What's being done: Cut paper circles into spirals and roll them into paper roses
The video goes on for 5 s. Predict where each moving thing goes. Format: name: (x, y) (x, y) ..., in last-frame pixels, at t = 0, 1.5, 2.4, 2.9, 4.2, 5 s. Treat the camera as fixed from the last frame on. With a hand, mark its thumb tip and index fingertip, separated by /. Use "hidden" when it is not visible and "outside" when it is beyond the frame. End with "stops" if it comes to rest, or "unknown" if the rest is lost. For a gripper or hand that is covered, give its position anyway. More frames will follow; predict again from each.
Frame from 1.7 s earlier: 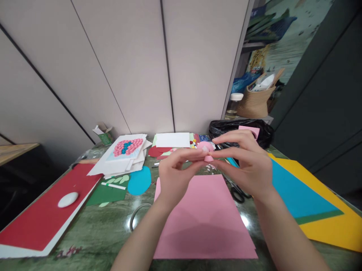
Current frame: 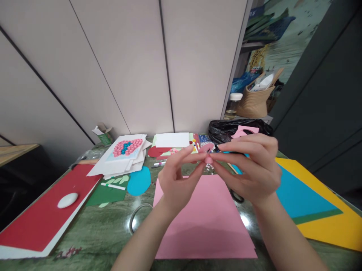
pink rolled paper rose: (208, 154) (203, 152) (206, 153) (202, 149) (203, 151) (207, 154)
left hand: (203, 162)/(192, 146) (200, 157)/(207, 142) (205, 165)/(195, 142) (201, 160)/(194, 145) (199, 161)/(199, 147) (205, 163)/(193, 140)

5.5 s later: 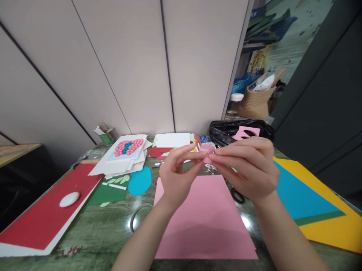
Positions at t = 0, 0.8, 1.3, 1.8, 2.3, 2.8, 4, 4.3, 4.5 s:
left hand: (204, 162)/(196, 145) (205, 165)/(196, 148) (200, 160)/(204, 146) (205, 165)/(193, 143) (200, 160)/(198, 142) (203, 163)/(191, 144) (209, 163)/(199, 149) stops

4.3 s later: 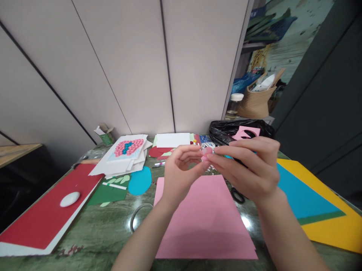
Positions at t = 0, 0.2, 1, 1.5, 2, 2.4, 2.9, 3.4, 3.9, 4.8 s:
pink rolled paper rose: (206, 155) (205, 155) (205, 154) (205, 156) (206, 155) (205, 157) (204, 157) (210, 166) (205, 158) (207, 158)
left hand: (209, 163)/(200, 149) (210, 162)/(200, 148) (206, 160)/(201, 148) (208, 162)/(203, 149) (209, 161)/(201, 146) (209, 161)/(200, 149) (207, 160)/(199, 144) (214, 170)/(206, 149) (209, 162)/(200, 146) (207, 162)/(203, 154)

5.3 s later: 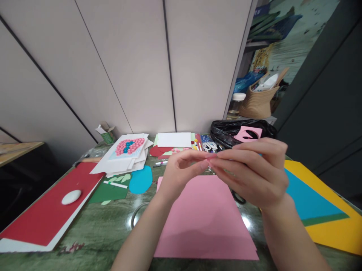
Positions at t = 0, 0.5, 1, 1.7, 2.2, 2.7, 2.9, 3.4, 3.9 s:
pink rolled paper rose: (209, 159) (209, 158) (209, 161) (208, 160) (206, 162) (204, 166) (205, 163) stops
left hand: (209, 163)/(212, 156) (210, 162)/(214, 157) (212, 167)/(213, 160) (214, 168)/(209, 162) (210, 167)/(209, 163) (209, 171)/(209, 167) (211, 167)/(208, 166) (213, 169)/(216, 159) (211, 168)/(210, 163)
right hand: (214, 164)/(215, 162) (217, 164)/(214, 163) (216, 167)/(215, 170) (217, 165)/(215, 163) (216, 165)/(214, 173) (215, 170)/(213, 175) (217, 168)/(213, 170) (218, 169)/(213, 167) (216, 168)/(212, 170)

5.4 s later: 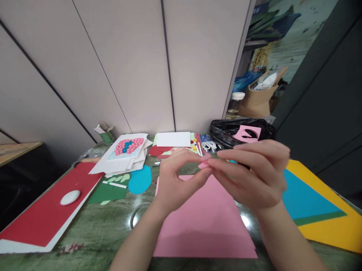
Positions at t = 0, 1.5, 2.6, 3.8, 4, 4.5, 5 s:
pink rolled paper rose: (205, 163) (203, 168) (201, 163) (200, 169) (199, 171) stops
left hand: (210, 168)/(211, 165) (207, 174)/(204, 173) (204, 168)/(201, 168) (205, 175)/(203, 174) (204, 177)/(201, 174) (201, 180)/(199, 175) (200, 181)/(199, 177)
right hand: (212, 164)/(209, 161) (210, 166)/(205, 165) (212, 161)/(208, 160) (212, 168)/(205, 167) (211, 168)/(205, 169) (211, 171)/(206, 175) (212, 170)/(206, 170)

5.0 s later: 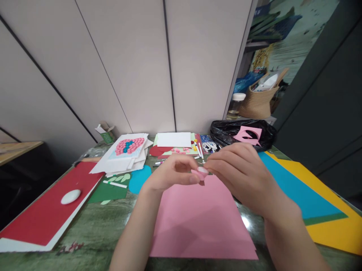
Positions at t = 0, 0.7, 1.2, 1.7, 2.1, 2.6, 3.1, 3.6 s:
pink rolled paper rose: (200, 173) (199, 174) (198, 172) (197, 172) (198, 172) (200, 174) (201, 177) (201, 180)
left hand: (201, 181)/(200, 177) (200, 180)/(200, 176) (198, 178)/(199, 174) (197, 175)/(200, 174) (196, 174)/(201, 174) (198, 177)/(201, 176) (199, 182)/(201, 180) (199, 188)/(199, 183)
right hand: (213, 170)/(207, 171) (212, 173)/(206, 173) (211, 173)/(205, 171) (211, 173)/(204, 173) (212, 174)/(206, 174) (211, 175)/(208, 176) (212, 175)/(210, 177) (215, 163)/(215, 167)

